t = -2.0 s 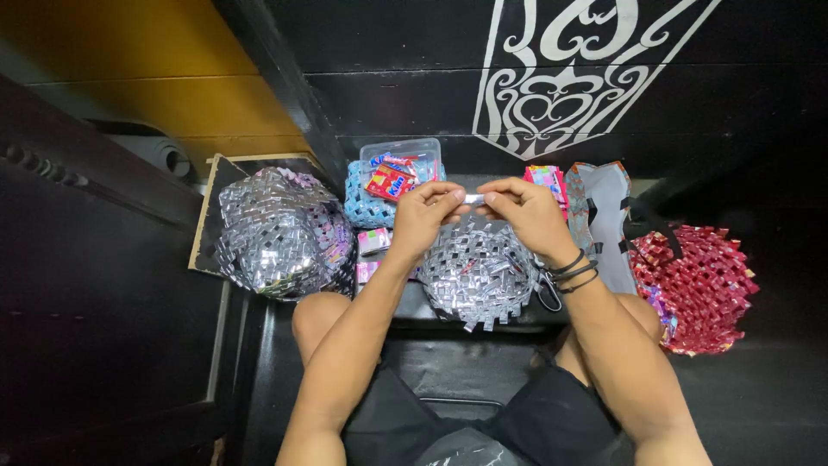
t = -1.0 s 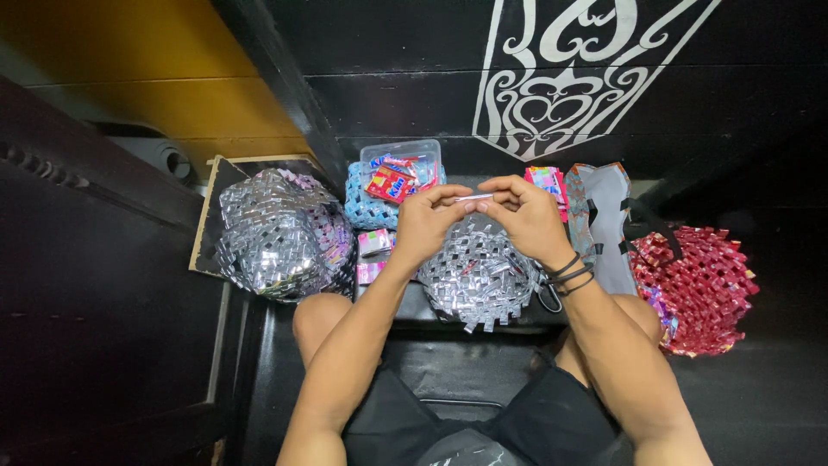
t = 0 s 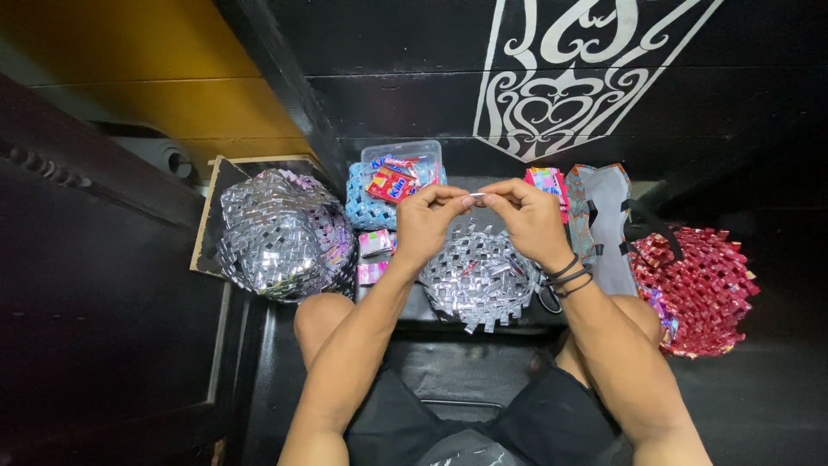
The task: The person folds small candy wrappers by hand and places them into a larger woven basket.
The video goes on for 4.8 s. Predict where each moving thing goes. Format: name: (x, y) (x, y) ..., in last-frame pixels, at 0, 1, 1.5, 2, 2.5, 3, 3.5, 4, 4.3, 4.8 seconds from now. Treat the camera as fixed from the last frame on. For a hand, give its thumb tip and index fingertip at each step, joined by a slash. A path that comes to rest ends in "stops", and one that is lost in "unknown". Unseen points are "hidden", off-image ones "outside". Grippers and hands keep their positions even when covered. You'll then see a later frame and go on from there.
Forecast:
folded silver wrapper strip: (475, 195) (473, 202) (476, 200) (475, 205) (473, 197) (480, 202) (473, 199) (483, 226) (530, 223) (419, 183)
left hand: (472, 199)/(468, 189) (472, 203)/(470, 199) (465, 196)/(462, 194) (473, 208)/(471, 202) (464, 198)/(464, 192) (472, 201)/(473, 198) (466, 198)/(465, 195) (430, 203)/(430, 198) (356, 201)/(355, 204) (342, 214)/(336, 209)
right hand: (484, 195)/(480, 187) (477, 205)/(476, 198) (487, 197)/(487, 199) (478, 205)/(478, 204) (485, 199)/(485, 199) (488, 202)/(492, 204) (482, 203)/(483, 187) (500, 223)/(494, 216) (528, 226)/(527, 213) (417, 188)/(423, 182)

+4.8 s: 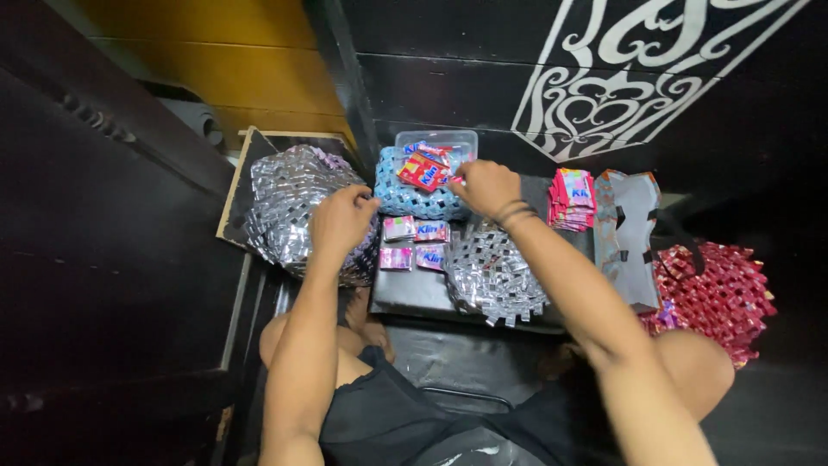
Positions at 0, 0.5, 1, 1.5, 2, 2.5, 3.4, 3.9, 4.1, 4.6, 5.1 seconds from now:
red sachet wrapper: (423, 172) (424, 176) (469, 160) (435, 156) (453, 154) (447, 161) (447, 169) stops
left hand: (378, 203)/(371, 197) (381, 203)/(373, 196) (386, 202)/(379, 196) (388, 203)/(380, 196) (390, 203)/(382, 196) (390, 203)/(382, 196) (392, 203)/(385, 195) (396, 202)/(388, 195) (399, 202)/(390, 195) (412, 197)/(407, 190) (485, 197)/(490, 179)
right hand: (452, 184)/(458, 178) (444, 177)/(448, 174) (471, 154)/(472, 154) (454, 159)/(458, 157) (468, 158)/(475, 158) (459, 163)/(465, 161) (464, 164)/(467, 164) (446, 181)/(454, 172) (448, 190)/(457, 183) (458, 179)/(458, 173) (494, 191)/(492, 190)

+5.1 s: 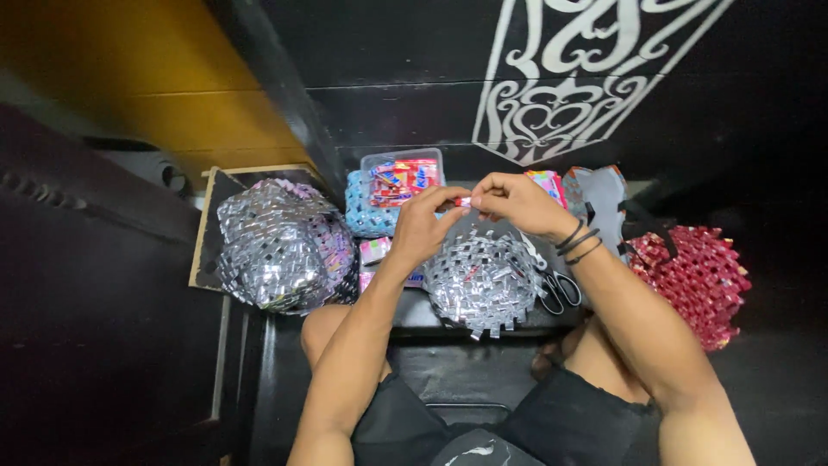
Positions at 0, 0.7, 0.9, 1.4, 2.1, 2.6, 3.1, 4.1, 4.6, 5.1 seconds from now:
small pink and red wrapper with silver lining: (466, 202) (505, 200) (507, 201) (520, 200) (509, 206) (491, 204) (514, 184) (508, 194) (507, 195) (505, 188)
left hand: (466, 210)/(470, 192) (499, 202)/(500, 191) (501, 205)/(500, 194) (511, 212)/(513, 199) (498, 211)/(505, 197) (480, 201)/(488, 190) (508, 204)/(504, 193) (506, 211)/(501, 211) (506, 212)/(502, 202) (502, 203)/(497, 196)
right hand: (475, 203)/(473, 201) (509, 206)/(515, 198) (514, 203)/(518, 198) (521, 192)/(535, 191) (508, 209)/(519, 204) (497, 214)/(502, 217) (515, 195)/(516, 202) (506, 207)/(506, 216) (513, 194)/(508, 209) (514, 195)/(512, 199)

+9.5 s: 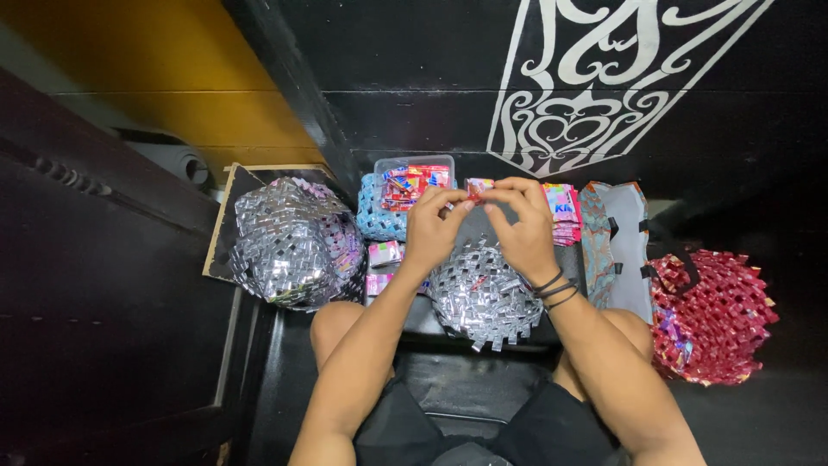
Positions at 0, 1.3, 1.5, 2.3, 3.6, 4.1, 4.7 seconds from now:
small pink and red wrapper with silver lining: (479, 190) (481, 191) (481, 191) (479, 199) (477, 197) (483, 194) (478, 211)
left hand: (471, 203)/(468, 197) (473, 202)/(464, 183) (474, 203)/(459, 179) (484, 213)/(481, 199) (481, 204)/(479, 199) (478, 208)/(471, 191) (473, 209)/(479, 198)
right hand: (488, 205)/(484, 193) (488, 208)/(490, 192) (482, 208)/(481, 197) (490, 215)/(481, 194) (489, 202)/(490, 201) (484, 204)/(491, 199) (478, 223)/(484, 215)

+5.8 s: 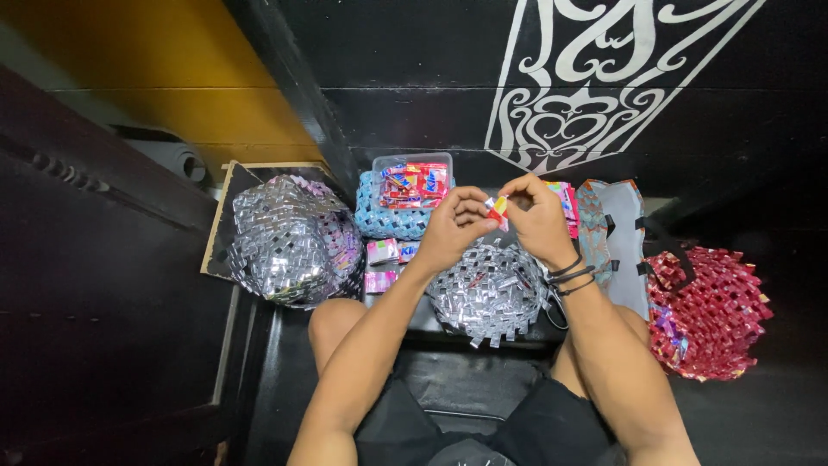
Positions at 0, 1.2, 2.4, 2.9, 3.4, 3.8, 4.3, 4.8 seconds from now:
small pink and red wrapper with silver lining: (497, 211) (481, 197) (476, 196) (474, 208) (474, 198) (483, 201) (482, 212) (476, 220)
left hand: (499, 223)/(486, 194) (472, 200)/(466, 210) (467, 201)/(461, 204) (469, 216)/(469, 204) (456, 201)/(455, 201) (475, 205)/(479, 206) (474, 210)/(475, 206) (468, 217)/(462, 228)
right hand: (502, 202)/(500, 193) (488, 206)/(496, 207) (482, 204)/(489, 214) (480, 205)/(484, 206) (491, 198)/(492, 212) (494, 195)/(493, 208) (486, 199)/(493, 214) (477, 206)/(487, 221)

